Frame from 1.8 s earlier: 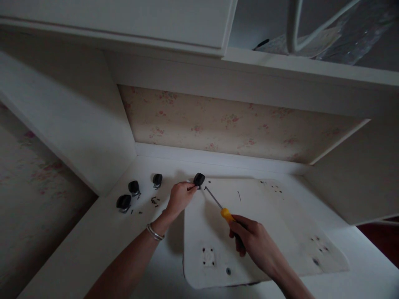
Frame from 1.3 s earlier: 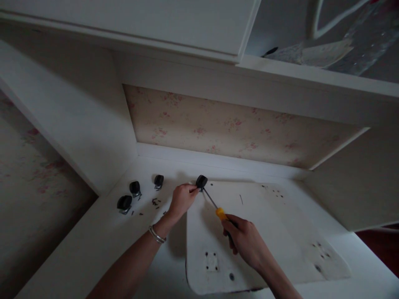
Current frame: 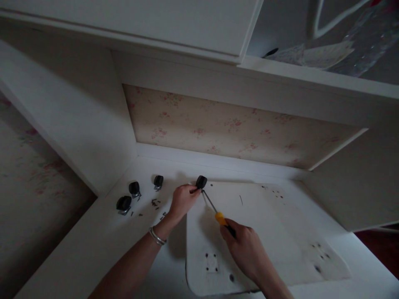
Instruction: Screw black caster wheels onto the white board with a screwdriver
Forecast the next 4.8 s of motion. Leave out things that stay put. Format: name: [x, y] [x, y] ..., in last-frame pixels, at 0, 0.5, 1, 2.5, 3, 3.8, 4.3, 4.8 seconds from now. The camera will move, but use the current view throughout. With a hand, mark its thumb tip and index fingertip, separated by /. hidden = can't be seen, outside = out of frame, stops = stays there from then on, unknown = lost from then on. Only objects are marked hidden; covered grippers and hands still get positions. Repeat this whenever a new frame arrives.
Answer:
yellow and black screwdriver: [221, 218] [221, 218] [224, 221] [221, 179] [219, 178] [220, 178] [221, 178] [223, 178]
left hand: [200, 190]/[200, 192] [201, 190]/[201, 192] [200, 190]/[201, 191] [187, 192]/[198, 191] [187, 193]/[198, 192] [192, 202]/[202, 197] stops
right hand: [224, 225]/[219, 231] [225, 226]/[220, 232] [228, 228]/[222, 231] [222, 171]/[228, 178] [220, 172]/[225, 179] [220, 173]/[225, 179] [221, 172]/[226, 179] [224, 171]/[229, 178]

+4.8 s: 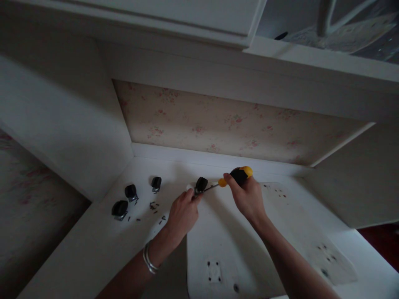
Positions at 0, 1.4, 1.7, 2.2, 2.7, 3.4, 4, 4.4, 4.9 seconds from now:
yellow and black screwdriver: [224, 181] [221, 182] [220, 182] [221, 182] [221, 183] [221, 183] [217, 183] [213, 179] [216, 178]
left hand: [193, 203]/[202, 195] [188, 195]/[195, 191] [186, 190]/[196, 187] [188, 190]/[196, 188] [193, 194]/[198, 191] [189, 191]/[194, 188] [191, 193]/[197, 193] [203, 169]/[205, 162] [227, 168]/[227, 160]
right hand: [226, 173]/[232, 180] [221, 174]/[227, 181] [220, 175]/[227, 182] [221, 175]/[228, 184] [221, 175]/[229, 182] [222, 179]/[228, 185] [214, 175]/[227, 181] [205, 167]/[220, 170] [216, 171]/[221, 168]

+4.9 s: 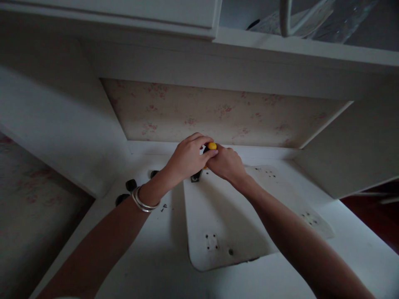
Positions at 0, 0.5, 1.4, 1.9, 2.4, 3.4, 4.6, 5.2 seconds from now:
left hand: [215, 151]/[215, 144] [204, 149]/[208, 135] [210, 165]/[211, 164] [211, 167]/[213, 156] [209, 167]/[208, 161] [210, 169]/[209, 158] [142, 204]/[144, 201] [160, 213]/[161, 213]
right hand: [207, 156]/[212, 154] [212, 154]/[210, 143] [207, 152]/[209, 144] [206, 156]/[206, 151] [202, 152]/[211, 150] [201, 154]/[209, 152] [200, 160]/[201, 146] [200, 159]/[200, 145]

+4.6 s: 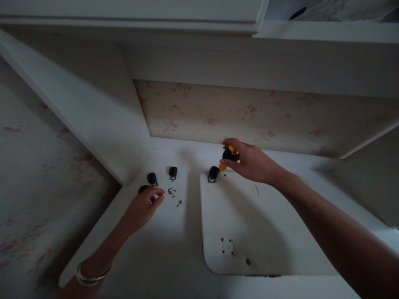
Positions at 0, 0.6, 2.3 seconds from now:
left hand: [163, 196]/[164, 194] [177, 207]/[177, 208] [194, 202]/[194, 200]

